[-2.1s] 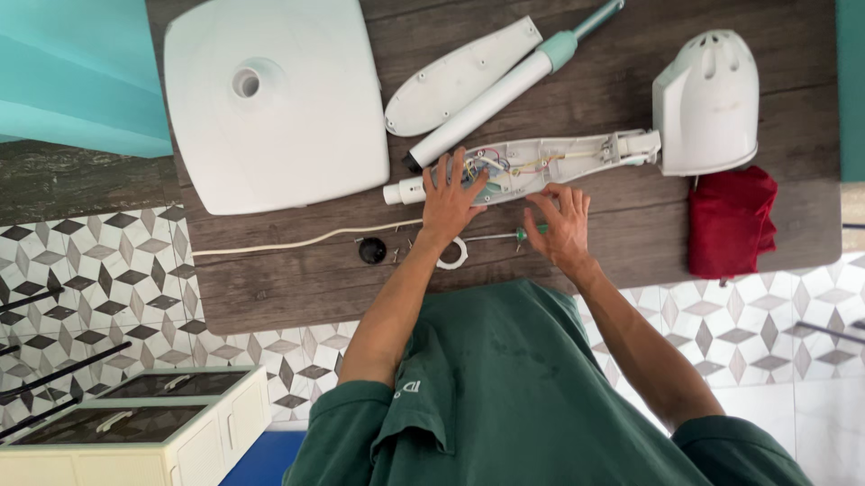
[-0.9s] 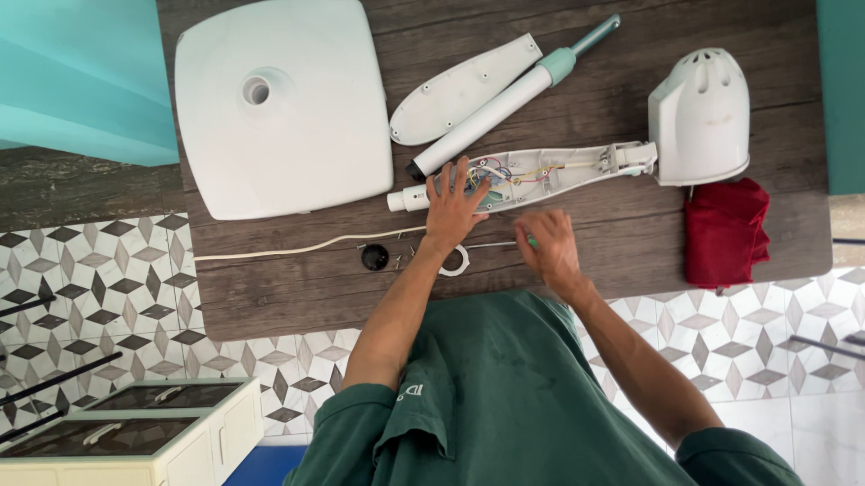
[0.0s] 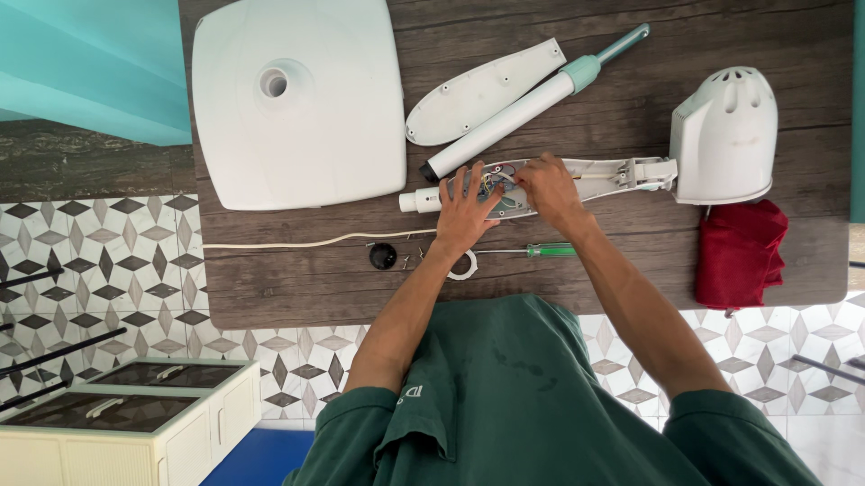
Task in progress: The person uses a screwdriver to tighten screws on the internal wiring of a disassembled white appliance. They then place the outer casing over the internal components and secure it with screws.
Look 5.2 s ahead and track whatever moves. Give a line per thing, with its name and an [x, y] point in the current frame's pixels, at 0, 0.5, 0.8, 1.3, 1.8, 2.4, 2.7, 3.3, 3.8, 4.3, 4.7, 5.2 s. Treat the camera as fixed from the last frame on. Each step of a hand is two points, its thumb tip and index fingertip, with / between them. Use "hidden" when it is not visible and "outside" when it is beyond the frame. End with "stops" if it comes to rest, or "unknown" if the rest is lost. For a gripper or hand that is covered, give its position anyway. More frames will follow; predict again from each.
green-handled screwdriver: [531, 250] [531, 250] [531, 250] [531, 250] [531, 250] [531, 250] [531, 250] [531, 250] [531, 250] [531, 250] [539, 257] [581, 233]
right hand: [521, 182]/[518, 180] [524, 189]/[518, 185] [524, 187]/[518, 182] [525, 188]/[519, 186] [515, 187]/[518, 184] [519, 185]/[518, 182] [518, 183]/[520, 181] [516, 183]/[520, 180] [545, 189]/[543, 179] [560, 264]/[558, 239] [560, 263]/[557, 245] [604, 254]/[609, 239]

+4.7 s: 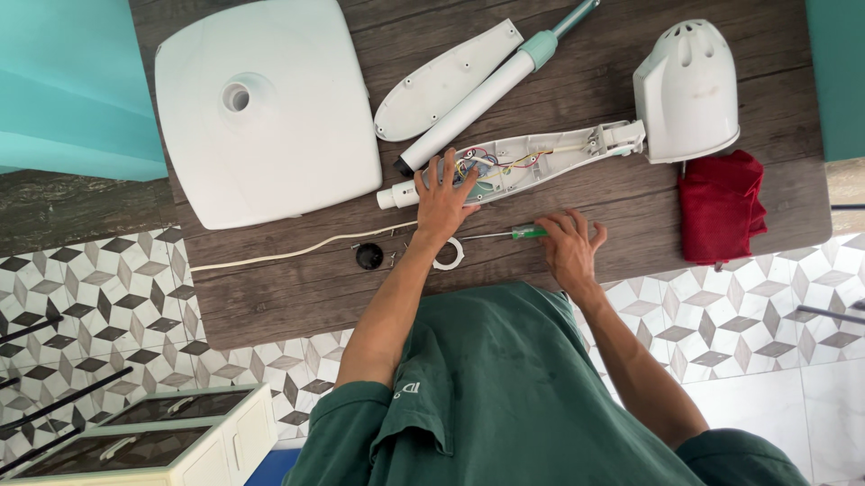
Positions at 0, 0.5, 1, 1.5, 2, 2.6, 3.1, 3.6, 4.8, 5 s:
green-handled screwdriver: [520, 234] [558, 204] [548, 146] [531, 150] [529, 151] [501, 145] stops
right hand: [544, 239]/[538, 221] [584, 224]/[588, 208] [552, 152]/[563, 135] [532, 152]/[540, 137] [532, 152]/[539, 138] [492, 157]/[497, 133] [478, 153]/[499, 111] [494, 154]/[482, 116] [496, 157]/[493, 131] [485, 160]/[490, 121]

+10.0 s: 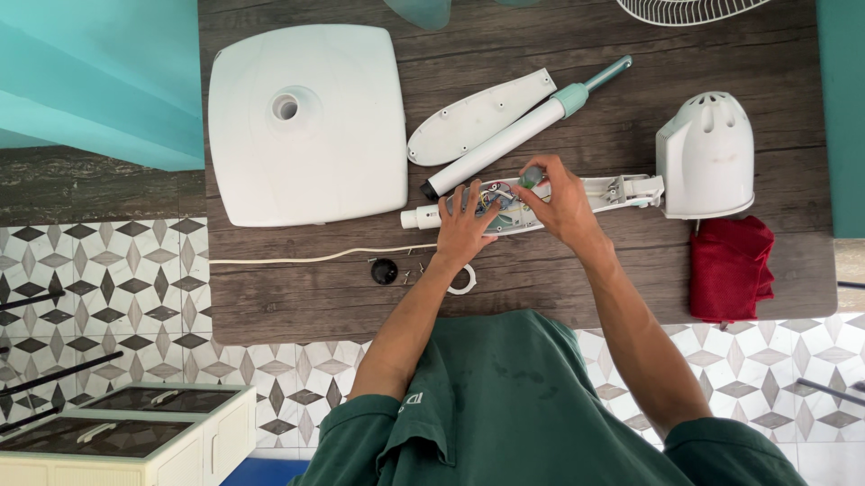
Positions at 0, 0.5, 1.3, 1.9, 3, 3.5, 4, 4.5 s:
right hand: [514, 189]/[529, 164] [519, 197]/[523, 170] [521, 194]/[516, 160] [519, 192]/[520, 155] [527, 194]/[516, 151] [519, 190]/[516, 159] [523, 190]/[529, 152] [520, 194]/[511, 161]

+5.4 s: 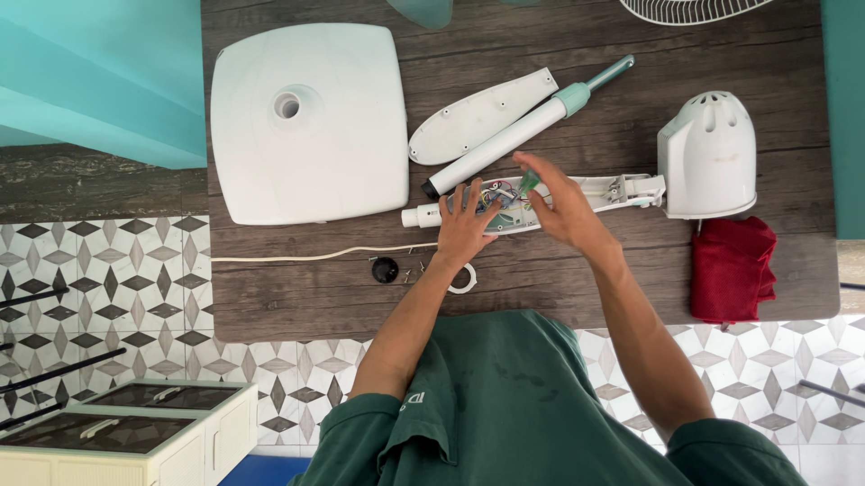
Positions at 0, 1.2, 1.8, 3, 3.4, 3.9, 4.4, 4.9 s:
right hand: [527, 196]/[518, 153] [519, 195]/[520, 153] [517, 189]/[519, 158] [519, 189]/[517, 158] [513, 188]/[524, 157] [518, 192]/[514, 152] [517, 190]/[512, 162] [514, 184]/[526, 158]

